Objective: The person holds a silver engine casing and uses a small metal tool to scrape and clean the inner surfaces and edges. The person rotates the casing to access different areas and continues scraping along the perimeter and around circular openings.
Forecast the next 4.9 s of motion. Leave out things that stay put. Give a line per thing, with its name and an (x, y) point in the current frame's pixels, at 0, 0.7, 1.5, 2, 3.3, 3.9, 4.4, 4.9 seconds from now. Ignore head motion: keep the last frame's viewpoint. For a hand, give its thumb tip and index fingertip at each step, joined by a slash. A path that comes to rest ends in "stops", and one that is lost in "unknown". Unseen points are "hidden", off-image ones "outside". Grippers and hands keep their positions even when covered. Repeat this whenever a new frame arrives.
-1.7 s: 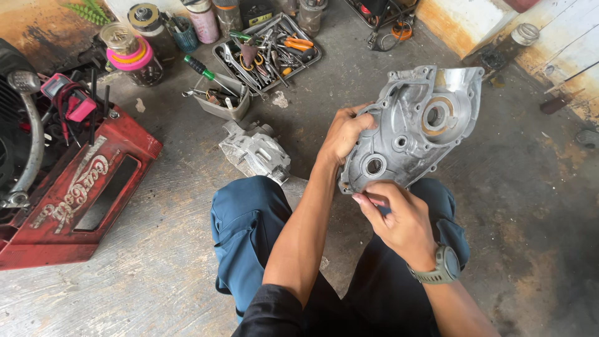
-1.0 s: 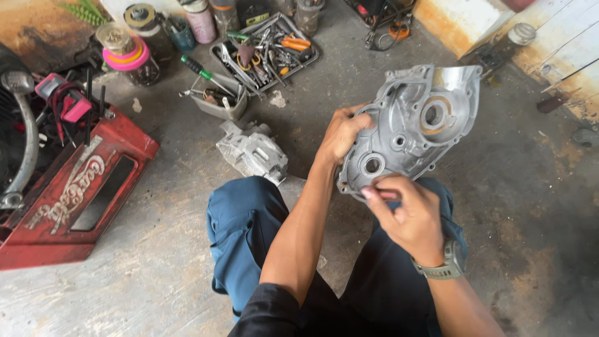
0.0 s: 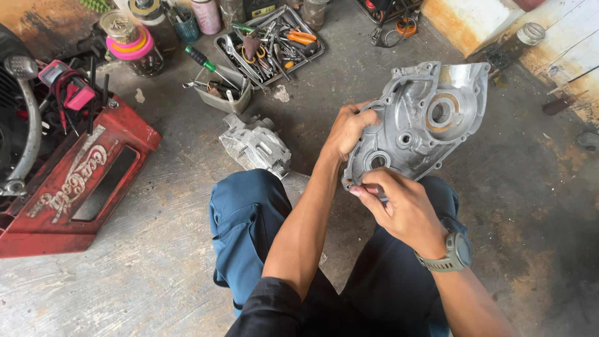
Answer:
small metal scraper with reddish-brown handle: (369, 189) (372, 191) (391, 194) (369, 199) (367, 184) (370, 188) (384, 188) (368, 193)
right hand: (357, 187)/(361, 186) (358, 189)/(363, 188) (376, 191)/(382, 188) (356, 200)/(354, 191) (355, 183)/(363, 183) (359, 189)/(365, 187) (371, 185)/(375, 184) (358, 192)/(358, 186)

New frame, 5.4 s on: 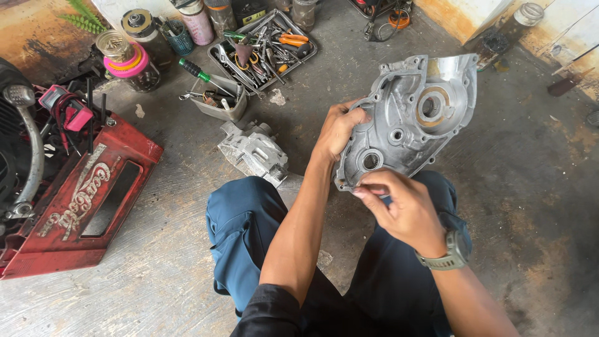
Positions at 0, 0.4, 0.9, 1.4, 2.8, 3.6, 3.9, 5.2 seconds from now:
small metal scraper with reddish-brown handle: (373, 190) (367, 197) (386, 194) (360, 198) (403, 215) (397, 204) (401, 206) (405, 214)
left hand: (372, 119)/(376, 118) (371, 120)/(375, 118) (373, 120)/(377, 117) (372, 121)/(378, 112) (369, 123)/(378, 107) (361, 124)/(364, 120) (365, 124)/(366, 123) (351, 121)/(348, 122)
right hand: (358, 191)/(362, 185) (355, 195)/(357, 190) (374, 191)/(377, 188) (350, 196)/(354, 192) (397, 213)/(400, 209) (388, 199)/(393, 201) (389, 198)/(399, 206) (401, 194)/(413, 226)

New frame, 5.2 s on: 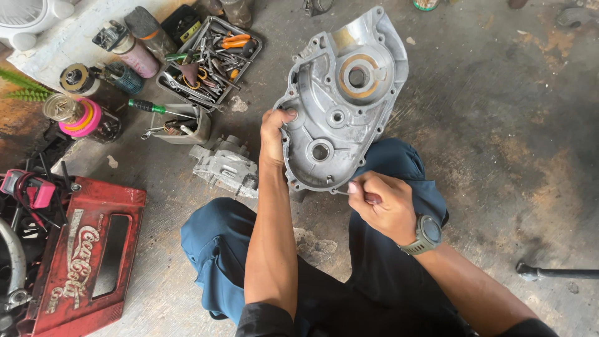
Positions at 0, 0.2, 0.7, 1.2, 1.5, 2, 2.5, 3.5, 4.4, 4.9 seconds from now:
small metal scraper with reddish-brown handle: (361, 197) (360, 194) (367, 196) (365, 202) (360, 211) (364, 212) (362, 211) (359, 207) (358, 194) (356, 195)
right hand: (352, 178)/(373, 205) (350, 176)/(369, 202) (357, 178)/(378, 209) (353, 191)/(371, 193) (353, 205)/(351, 208) (355, 206)/(353, 208) (352, 204)/(350, 206) (352, 202)/(350, 203) (349, 192)/(345, 197) (352, 195)/(348, 201)

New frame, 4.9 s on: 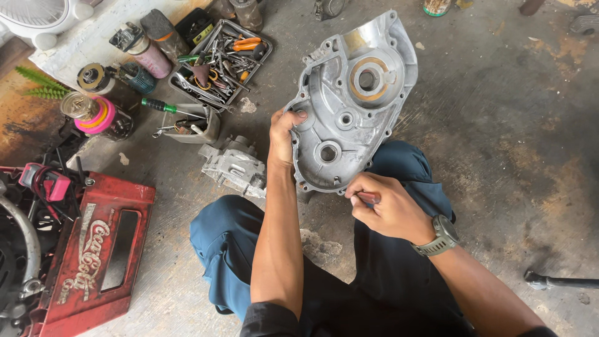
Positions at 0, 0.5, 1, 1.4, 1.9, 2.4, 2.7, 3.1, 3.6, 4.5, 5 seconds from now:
small metal scraper with reddish-brown handle: (362, 196) (362, 197) (364, 202) (375, 207) (375, 208) (366, 206) (379, 202) (370, 205) (340, 207) (317, 193) (313, 190)
left hand: (301, 117)/(302, 117) (303, 115)/(304, 114) (305, 114)/(306, 115) (298, 117)/(298, 119) (302, 116)/(301, 118) (301, 116)/(300, 120) (305, 117)/(304, 120) (303, 117)/(303, 118) (309, 115)/(316, 105) (311, 119)/(317, 113) (311, 115)/(318, 98)
right hand: (358, 196)/(354, 201) (356, 196)/(351, 200) (354, 198)/(348, 200) (367, 198)/(361, 203) (366, 198)/(360, 204) (356, 196)/(352, 203) (371, 192)/(363, 198) (362, 201)/(359, 204) (338, 209)/(335, 204) (313, 196)/(307, 193) (310, 192)/(306, 190)

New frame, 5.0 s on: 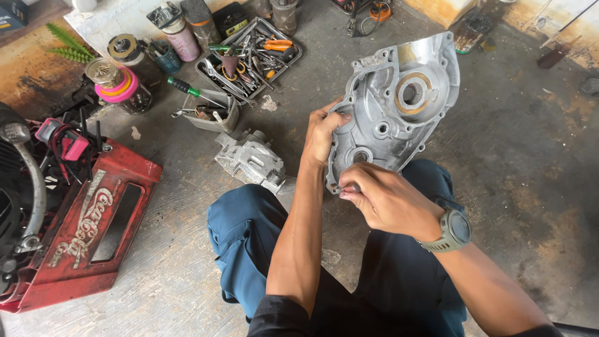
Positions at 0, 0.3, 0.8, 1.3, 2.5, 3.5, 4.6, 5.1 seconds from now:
silver engine casing half: (392, 114) (388, 116) (389, 116) (389, 114) (389, 115) (387, 115) (352, 106) (349, 71)
small metal scraper with reddish-brown handle: (349, 189) (348, 190) (350, 193) (347, 197) (356, 193) (372, 205) (411, 159) (403, 135)
left hand: (352, 119)/(359, 103) (352, 118)/(359, 105) (353, 119)/(359, 109) (354, 118)/(357, 102) (352, 118)/(357, 104) (346, 115)/(356, 99) (333, 127)/(323, 96) (333, 134)/(309, 81)
right hand: (346, 191)/(341, 188) (344, 197)/(340, 189) (344, 197)/(345, 190) (340, 200)/(337, 196) (352, 200)/(351, 191) (373, 209)/(362, 201) (409, 157)/(404, 156) (404, 110)/(403, 107)

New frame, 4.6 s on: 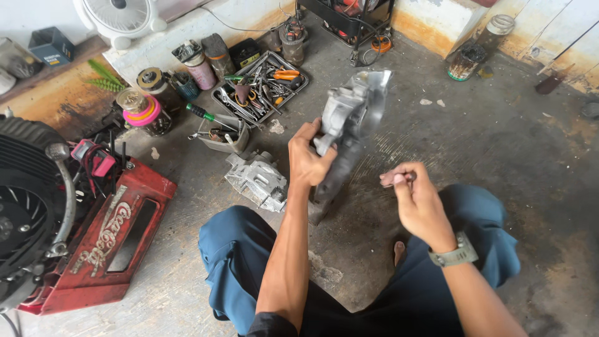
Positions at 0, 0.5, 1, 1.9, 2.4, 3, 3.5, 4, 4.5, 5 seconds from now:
silver engine casing half: (348, 131) (344, 102) (338, 101) (355, 113) (343, 114) (346, 113) (352, 113) (386, 121) (410, 140) (390, 148)
small metal scraper with reddish-brown handle: (401, 178) (396, 157) (373, 137) (395, 129) (384, 138) (384, 142) (366, 182) (371, 195) (381, 220) (414, 234)
left hand: (331, 149)/(323, 123) (330, 156)/(309, 110) (314, 137)/(304, 108) (310, 139)/(311, 123) (317, 151)/(304, 143) (296, 138)/(302, 160) (279, 128)/(292, 122) (324, 129)/(325, 140) (331, 128)/(343, 142) (312, 142)/(325, 150)
right hand: (398, 177)/(394, 175) (396, 135)/(395, 132) (354, 134)/(357, 136) (369, 134)/(377, 123) (367, 144)/(369, 142) (358, 144)/(362, 145) (362, 145)/(371, 150) (376, 156)/(390, 167) (388, 190)/(401, 195) (419, 221)/(399, 225)

